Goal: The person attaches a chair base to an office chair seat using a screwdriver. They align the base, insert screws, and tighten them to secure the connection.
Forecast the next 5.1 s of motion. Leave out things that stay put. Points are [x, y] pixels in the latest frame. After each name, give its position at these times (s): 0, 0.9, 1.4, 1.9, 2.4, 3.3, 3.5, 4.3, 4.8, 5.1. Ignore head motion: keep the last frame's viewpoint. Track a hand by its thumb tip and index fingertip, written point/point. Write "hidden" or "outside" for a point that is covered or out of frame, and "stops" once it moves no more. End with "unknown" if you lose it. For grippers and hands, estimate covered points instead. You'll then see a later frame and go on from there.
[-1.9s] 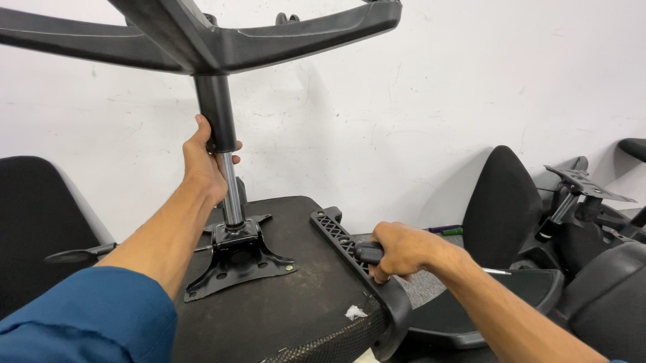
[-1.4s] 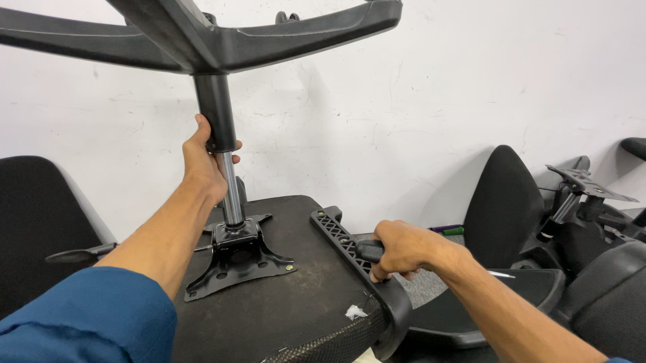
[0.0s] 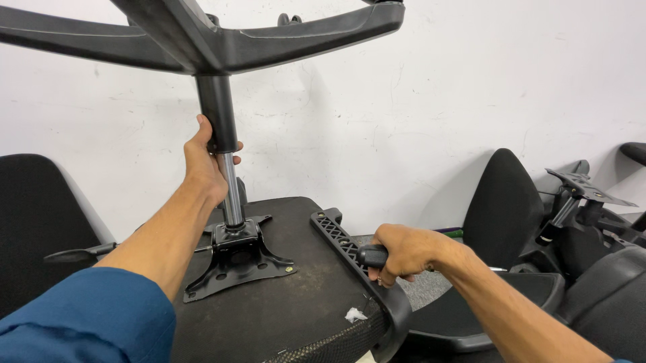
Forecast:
black-handled screwdriver: [424, 261] [423, 265] [397, 197] [392, 203] [392, 203] [392, 203] [382, 206] [370, 206] [380, 206] [381, 206]
right hand: [386, 285]/[381, 277] [371, 273]/[386, 270] [403, 114]/[389, 145] [398, 125]/[386, 154] [399, 127]/[386, 156] [408, 131]/[379, 154] [390, 136]/[367, 155] [360, 160]/[360, 140] [383, 147]/[360, 138] [371, 153]/[369, 142]

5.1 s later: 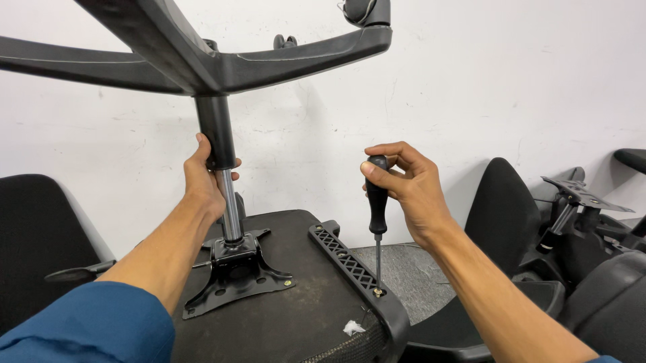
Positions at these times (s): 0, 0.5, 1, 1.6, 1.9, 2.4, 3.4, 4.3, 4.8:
right hand: [365, 166]/[363, 155] [370, 172]/[373, 156] [374, 168]/[369, 156] [365, 169]/[365, 156] [376, 169]/[369, 152] [386, 163]/[372, 145] [386, 168]/[370, 148] [358, 177]/[360, 159] [360, 181]/[364, 160]

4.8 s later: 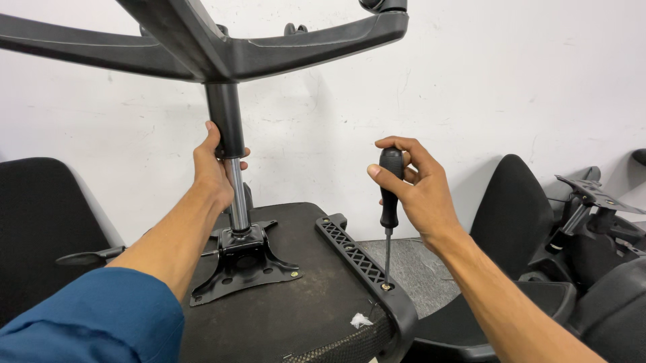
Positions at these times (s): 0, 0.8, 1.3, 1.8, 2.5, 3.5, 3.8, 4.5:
right hand: [373, 170]/[376, 148] [399, 157]/[386, 137] [386, 156]/[377, 138] [391, 155]/[379, 139] [384, 163]/[385, 143] [392, 160]/[382, 138] [378, 161]/[382, 148] [395, 161]/[376, 138]

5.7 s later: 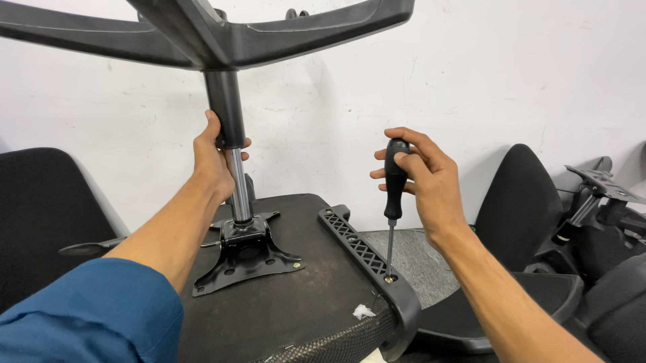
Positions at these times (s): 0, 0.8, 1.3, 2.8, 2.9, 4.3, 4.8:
right hand: [396, 158]/[387, 136] [373, 162]/[379, 143] [389, 160]/[389, 137] [402, 155]/[390, 134] [389, 159]/[388, 138] [401, 152]/[386, 140] [399, 156]/[381, 139]

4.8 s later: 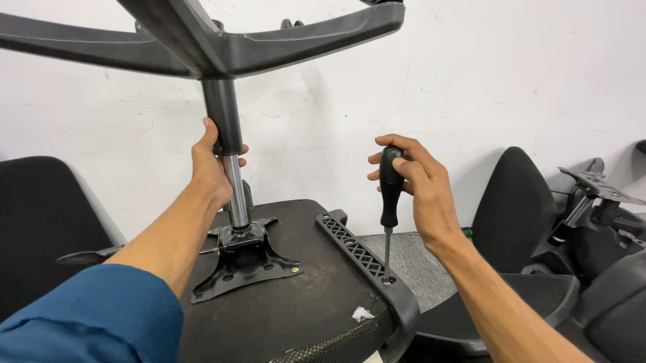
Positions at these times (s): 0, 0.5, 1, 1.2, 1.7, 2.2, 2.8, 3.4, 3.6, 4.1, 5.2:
black-handled screwdriver: [390, 211] [384, 214] [383, 212] [384, 214] [384, 215] [348, 192] [382, 233] [295, 231] [279, 229] [260, 195] hidden
black office chair with wheeled base: [243, 239] [244, 240] [243, 238] [244, 239] [244, 239] [244, 237] [241, 245] [227, 247] [223, 238] [233, 260] [259, 247]
left hand: [204, 118]/[238, 139] [204, 117]/[237, 140] [204, 118]/[237, 142] [205, 118]/[238, 141] [206, 119]/[238, 141] [211, 112]/[242, 137] [201, 105]/[223, 128] [184, 102]/[207, 124] [176, 109]/[201, 128] [198, 160]/[216, 166] [249, 179]/[236, 172]
right hand: [394, 160]/[377, 144] [369, 168]/[365, 153] [365, 175]/[371, 150] [368, 167]/[369, 154] [365, 172]/[368, 146] [328, 204]/[342, 180] [340, 226]/[355, 233] [274, 249]/[285, 222] [260, 246]/[273, 220] [233, 197]/[254, 170] [263, 169]/[277, 178]

